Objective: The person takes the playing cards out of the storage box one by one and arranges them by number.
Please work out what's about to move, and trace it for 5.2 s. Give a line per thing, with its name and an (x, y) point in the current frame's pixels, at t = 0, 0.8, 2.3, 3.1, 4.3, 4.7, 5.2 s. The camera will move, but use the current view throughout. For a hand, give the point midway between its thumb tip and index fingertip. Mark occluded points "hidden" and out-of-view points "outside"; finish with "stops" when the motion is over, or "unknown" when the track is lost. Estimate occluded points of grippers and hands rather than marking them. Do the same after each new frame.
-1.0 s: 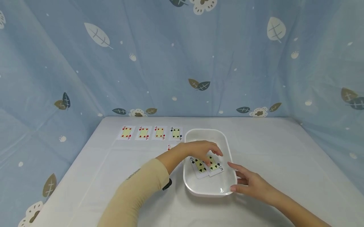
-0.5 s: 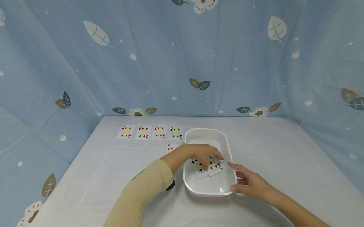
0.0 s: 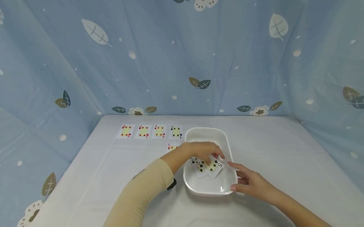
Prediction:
five of spades playing card: (213, 166) (208, 158) (180, 133) (157, 140) (155, 151) stops
left hand: (216, 164) (212, 154) (175, 128) (153, 136) (151, 147) stops

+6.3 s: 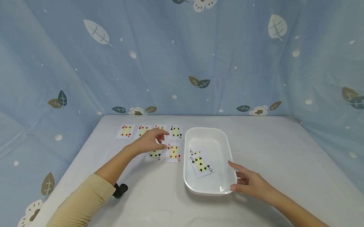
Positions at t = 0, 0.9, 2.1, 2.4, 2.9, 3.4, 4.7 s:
five of clubs playing card: (201, 165) (201, 165) (201, 165) (202, 166) (203, 165) (203, 162) (207, 150)
left hand: (166, 142) (194, 148) (206, 172) (204, 172) (206, 171) (209, 164) (209, 145)

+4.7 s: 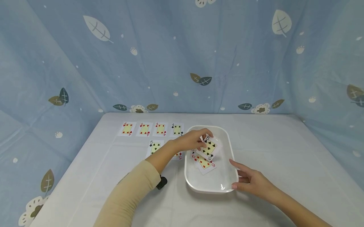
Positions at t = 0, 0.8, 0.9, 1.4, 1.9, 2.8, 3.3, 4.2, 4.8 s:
five of clubs playing card: (208, 148) (203, 134) (201, 133) (193, 132) (175, 131) (143, 135) (136, 142) (137, 145) (137, 147)
left hand: (210, 143) (199, 128) (198, 127) (188, 127) (170, 126) (137, 130) (131, 138) (132, 143) (133, 146)

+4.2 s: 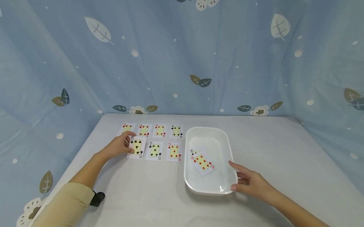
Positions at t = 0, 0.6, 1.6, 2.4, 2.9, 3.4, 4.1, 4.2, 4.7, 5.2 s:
left hand: (132, 144) (133, 146) (141, 144) (162, 143) (177, 142) (196, 154) (205, 163) (205, 163) (204, 167) (203, 167)

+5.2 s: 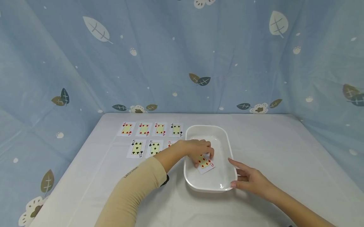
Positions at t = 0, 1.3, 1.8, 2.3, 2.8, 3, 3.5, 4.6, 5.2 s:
six of diamonds playing card: (204, 161) (201, 160) (201, 156) (207, 149) (202, 142) (197, 141) (181, 148) (173, 174) (173, 175)
left hand: (203, 165) (204, 156) (200, 152) (204, 143) (197, 138) (192, 138) (176, 144) (168, 171) (168, 173)

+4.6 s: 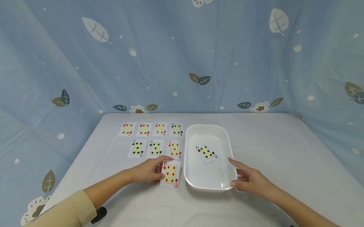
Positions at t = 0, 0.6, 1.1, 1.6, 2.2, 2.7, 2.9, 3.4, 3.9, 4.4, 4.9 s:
left hand: (168, 171) (168, 173) (168, 171) (174, 153) (187, 140) (204, 145) (208, 146) (210, 154) (211, 159) (211, 165) (206, 152)

